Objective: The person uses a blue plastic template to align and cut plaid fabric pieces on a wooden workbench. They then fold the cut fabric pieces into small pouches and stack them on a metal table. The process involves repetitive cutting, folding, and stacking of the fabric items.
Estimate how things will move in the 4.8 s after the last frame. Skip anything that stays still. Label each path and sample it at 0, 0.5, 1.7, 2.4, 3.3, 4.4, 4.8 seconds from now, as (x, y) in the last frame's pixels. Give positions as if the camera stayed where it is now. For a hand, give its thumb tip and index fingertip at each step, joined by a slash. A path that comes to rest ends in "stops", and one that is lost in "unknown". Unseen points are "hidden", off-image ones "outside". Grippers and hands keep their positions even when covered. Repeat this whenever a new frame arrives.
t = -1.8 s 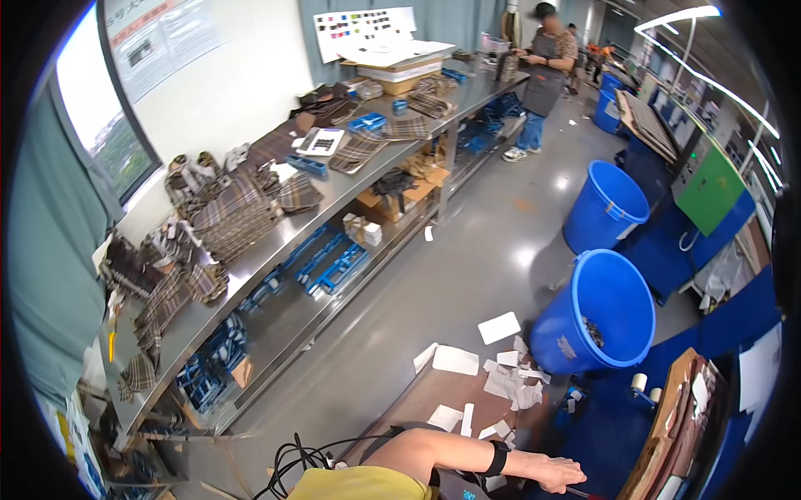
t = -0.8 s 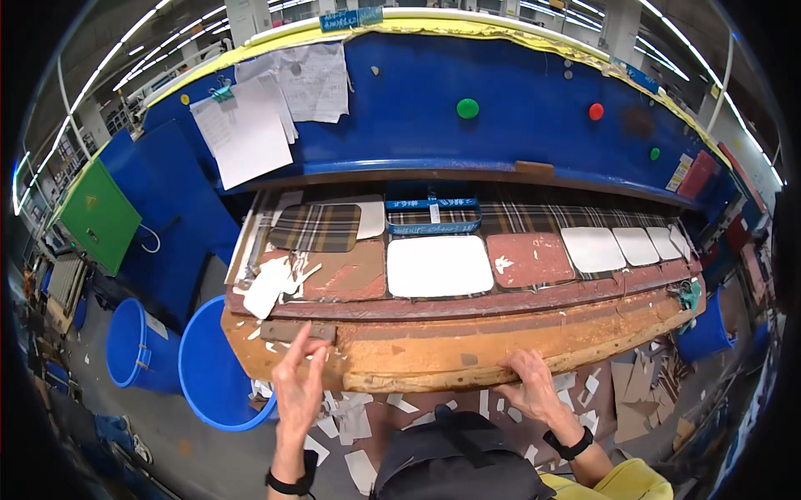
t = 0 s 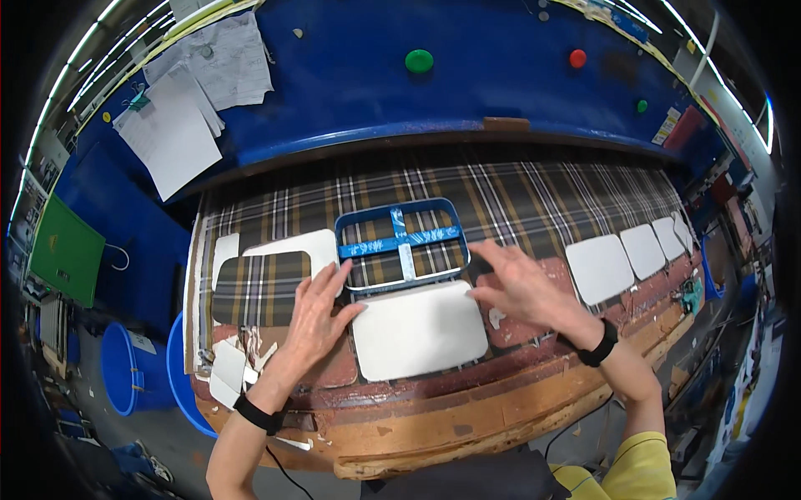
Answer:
left hand: (360, 308)/(346, 262) (362, 308)/(351, 272) (364, 313)/(351, 272) (358, 316)/(349, 275) (360, 299)/(347, 259) (477, 387)/(502, 362) (458, 410)/(450, 395)
right hand: (477, 293)/(477, 248) (454, 291)/(465, 271) (459, 294)/(466, 267) (458, 295)/(466, 269) (443, 282)/(454, 263) (719, 206)/(711, 200) (676, 281)/(666, 276)

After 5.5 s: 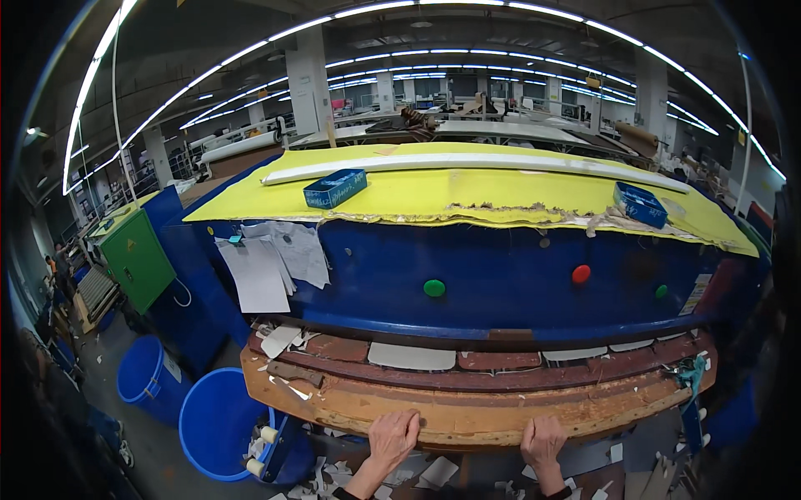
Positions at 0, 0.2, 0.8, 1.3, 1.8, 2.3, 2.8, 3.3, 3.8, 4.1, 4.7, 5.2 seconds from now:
blue rectangular cutting die: hidden hidden (407, 346) (398, 361) (404, 367) (406, 363) (462, 355) (504, 374) (504, 378) (502, 379) (500, 381) (493, 378)
cut plaid fabric piece: hidden hidden hidden hidden hidden hidden (415, 380) (413, 382) (413, 382) (414, 382) (410, 382) (388, 377)
left hand: (417, 418)/(415, 415) (421, 416)/(419, 414) (414, 450)/(412, 446) (355, 380)/(356, 364) (363, 387)/(363, 372) (371, 390)/(362, 365) (364, 397)/(374, 373) (363, 399)/(373, 378) (364, 400)/(373, 379) (364, 400)/(373, 380) (365, 392)/(372, 369) (351, 375)/(347, 350)
right hand: (531, 423)/(534, 429) (537, 418)/(538, 424) (529, 449)/(533, 453) (417, 381)/(426, 382) (389, 371)/(394, 365) (397, 364)/(400, 359) (466, 357)/(459, 345) (512, 377)/(507, 365) (512, 381)/(507, 370) (512, 383)/(506, 372) (509, 384)/(504, 374) (481, 384)/(484, 375)

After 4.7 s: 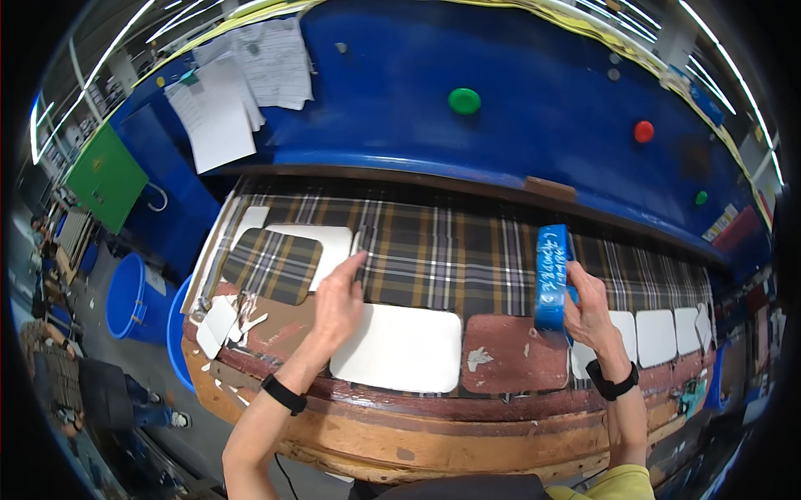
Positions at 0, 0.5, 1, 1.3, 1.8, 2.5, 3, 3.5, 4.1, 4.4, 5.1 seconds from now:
blue rectangular cutting die: (552, 282) (537, 275) (521, 273) (517, 269) (519, 272) (522, 272) (522, 270) (523, 271) (518, 274) (517, 273) (509, 282)
cut plaid fabric piece: (413, 271) (382, 264) stops
left hand: (353, 287)/(361, 254) (332, 264)/(326, 227) (469, 317)/(470, 254) (465, 316)/(469, 264) (462, 314)/(467, 266) (462, 321)/(464, 271) (459, 326)/(452, 261) (458, 324)/(454, 261) (452, 326)/(457, 297) (453, 327)/(458, 298) (455, 327)/(447, 268)
right hand: (560, 287)/(555, 272) (519, 282)/(523, 270) (491, 278)/(492, 267) (555, 262)/(575, 269) (565, 291)/(568, 288) (570, 297)/(568, 294) (572, 298)/(568, 288) (572, 301)/(570, 290) (553, 327)/(563, 315) (553, 330)/(564, 316) (570, 322)/(582, 279)

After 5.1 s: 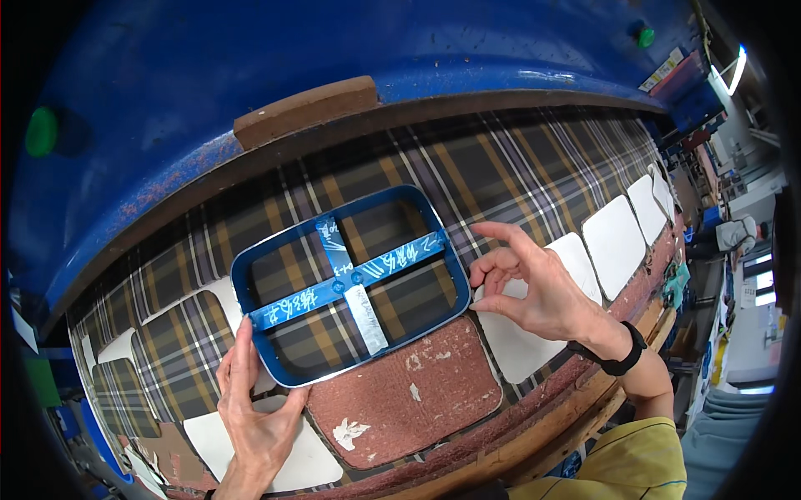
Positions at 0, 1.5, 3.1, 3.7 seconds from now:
left hand: (308, 384)/(245, 321) (312, 387)/(230, 319) (311, 368)/(290, 338) (312, 368)/(290, 330)
right hand: (478, 305)/(476, 226) (465, 318)/(473, 299) (447, 308)/(460, 288) (441, 311)/(459, 293)

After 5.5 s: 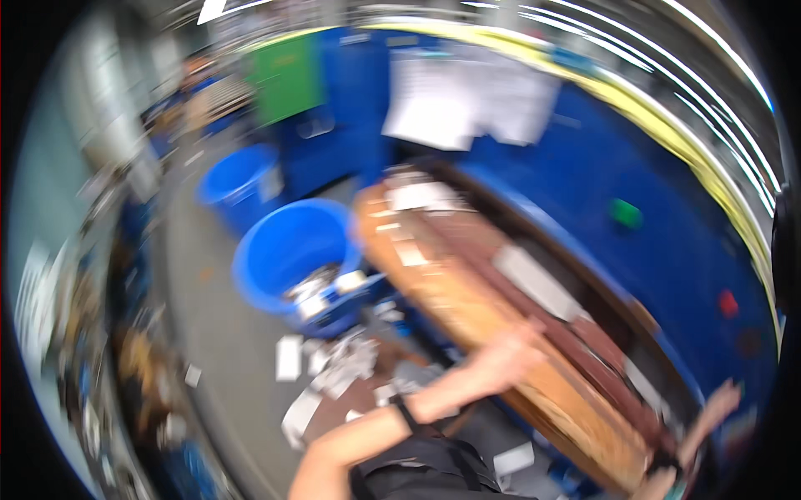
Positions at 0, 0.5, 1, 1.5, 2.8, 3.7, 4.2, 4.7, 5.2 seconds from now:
blue rectangular cutting die: hidden hidden hidden hidden (605, 305) (669, 304) (640, 348) (645, 348) (646, 347)
left hand: (538, 359)/(537, 327) (612, 266)/(621, 204) (528, 385)/(535, 369) (535, 379)/(526, 371) (557, 297)/(558, 279) (561, 277)/(567, 255) (613, 355)/(622, 308) (612, 358)/(626, 332) (614, 355)/(619, 340)
right hand: (729, 381)/(734, 384) (727, 378)/(739, 385) (600, 450)/(598, 458) (602, 437)/(599, 442) (586, 294)/(593, 285) (670, 295)/(670, 295) (628, 341)/(628, 331) (665, 359)/(667, 370) (656, 381)/(661, 377)

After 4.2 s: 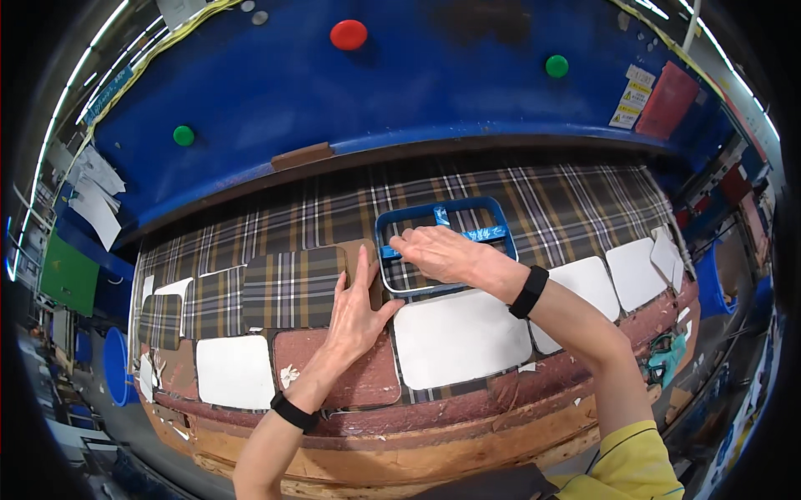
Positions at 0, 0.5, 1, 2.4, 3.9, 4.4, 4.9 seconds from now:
left hand: (401, 305)/(358, 244) (402, 309)/(394, 260) (398, 308)/(390, 284) (394, 317)/(363, 255) (390, 319)/(387, 303) (392, 316)/(375, 268) (398, 314)/(376, 266)
right hand: (416, 255)/(404, 246) (499, 225)/(521, 225) (503, 278)/(512, 255) (506, 293)/(517, 235) stops

